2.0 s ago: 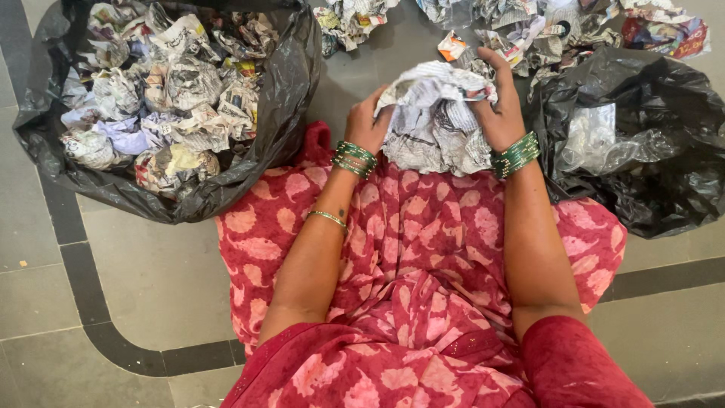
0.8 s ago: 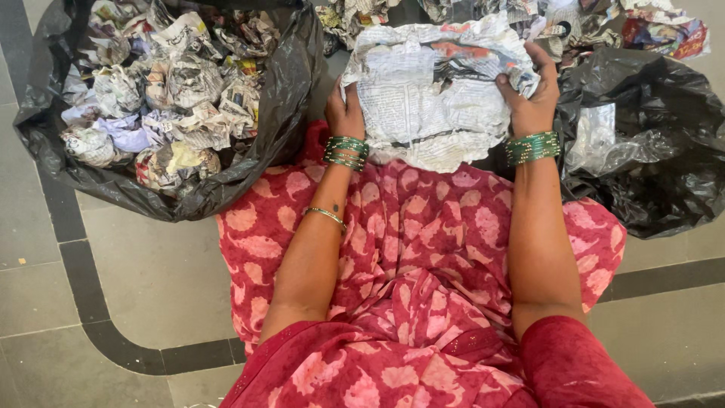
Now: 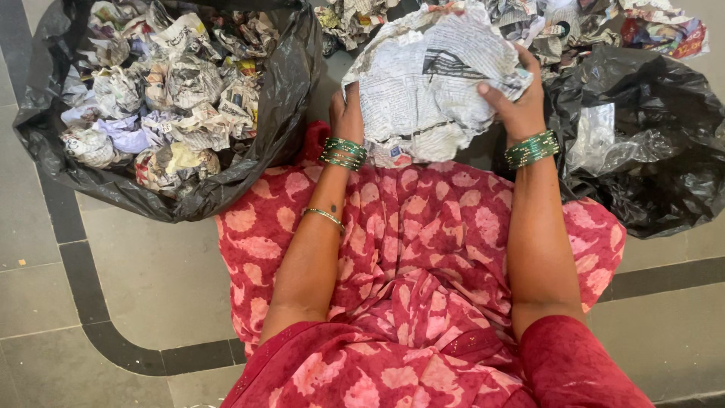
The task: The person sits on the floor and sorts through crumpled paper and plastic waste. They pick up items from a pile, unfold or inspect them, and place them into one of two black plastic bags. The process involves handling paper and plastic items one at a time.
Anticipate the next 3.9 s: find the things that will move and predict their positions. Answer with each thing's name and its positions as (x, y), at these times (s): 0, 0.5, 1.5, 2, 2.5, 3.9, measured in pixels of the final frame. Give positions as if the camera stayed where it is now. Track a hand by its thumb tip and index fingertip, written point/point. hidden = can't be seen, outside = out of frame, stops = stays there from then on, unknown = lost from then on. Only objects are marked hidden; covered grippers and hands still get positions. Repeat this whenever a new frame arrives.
crumpled newspaper sheet: (435, 82) (405, 83) (396, 86) (403, 89) (414, 98) (384, 111)
left hand: (354, 81)/(361, 85) (396, 100)/(391, 80) (371, 94)/(357, 66) (380, 115)/(382, 72) (414, 115)/(408, 81) (351, 76)/(383, 62)
right hand: (482, 90)/(512, 49) (405, 141)/(421, 79) (424, 125)/(438, 71) (406, 148)/(434, 75) (426, 125)/(428, 111) (419, 130)/(405, 112)

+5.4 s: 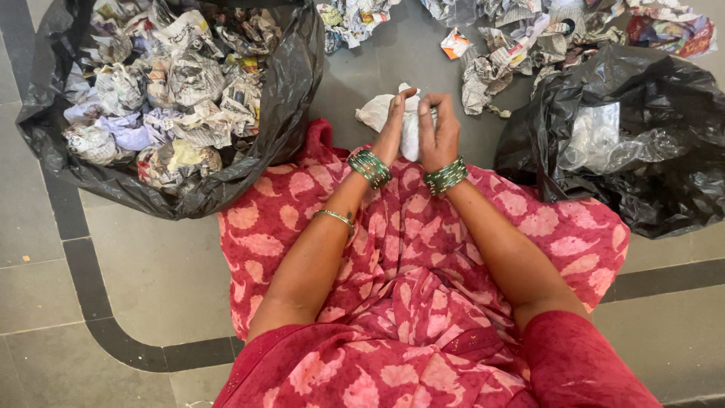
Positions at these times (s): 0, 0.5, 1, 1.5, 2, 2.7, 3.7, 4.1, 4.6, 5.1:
crumpled newspaper sheet: (411, 127) (415, 127) (413, 125) (423, 131) (411, 130) (399, 127) (316, 109) (192, 74) (199, 90) (199, 90)
white tissue paper: (382, 112) (382, 112) (382, 112) (382, 112) (382, 112) (382, 112) (382, 112) (382, 112) (382, 112) (397, 106)
left hand: (398, 95)/(417, 89) (416, 112)/(419, 99) (398, 98)/(406, 99) (413, 103)/(414, 97) (403, 108)/(413, 107) (386, 104)/(387, 94) (318, 98)/(309, 90) (190, 61)/(153, 54) (201, 35)/(178, 15) (395, 121)/(391, 114)
right hand: (425, 106)/(425, 104) (429, 109)/(424, 100) (414, 125)/(414, 107) (446, 102)/(435, 116) (433, 111)/(420, 106) (394, 146)/(397, 104) (401, 139)/(403, 120) (422, 122)/(427, 94) (413, 135)/(418, 103) (419, 121)/(423, 103)

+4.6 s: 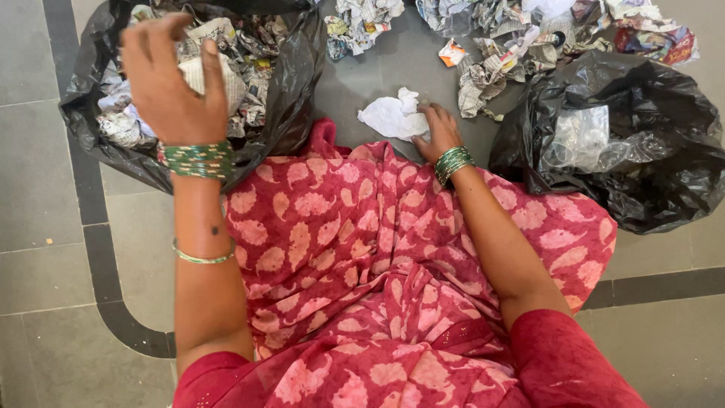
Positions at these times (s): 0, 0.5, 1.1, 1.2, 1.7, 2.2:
white tissue paper: (393, 117) (396, 110) (390, 109) (396, 123) (409, 110) (413, 95)
left hand: (208, 39)/(187, 20) (396, 126)/(392, 119) (381, 97)/(377, 84) (396, 108)/(392, 91) (373, 86)/(377, 86) (388, 97)/(383, 91)
right hand: (414, 140)/(419, 109) (420, 126)/(424, 109) (399, 127)/(399, 107) (416, 116)/(415, 106) (451, 92)/(461, 90) (448, 96)/(464, 93)

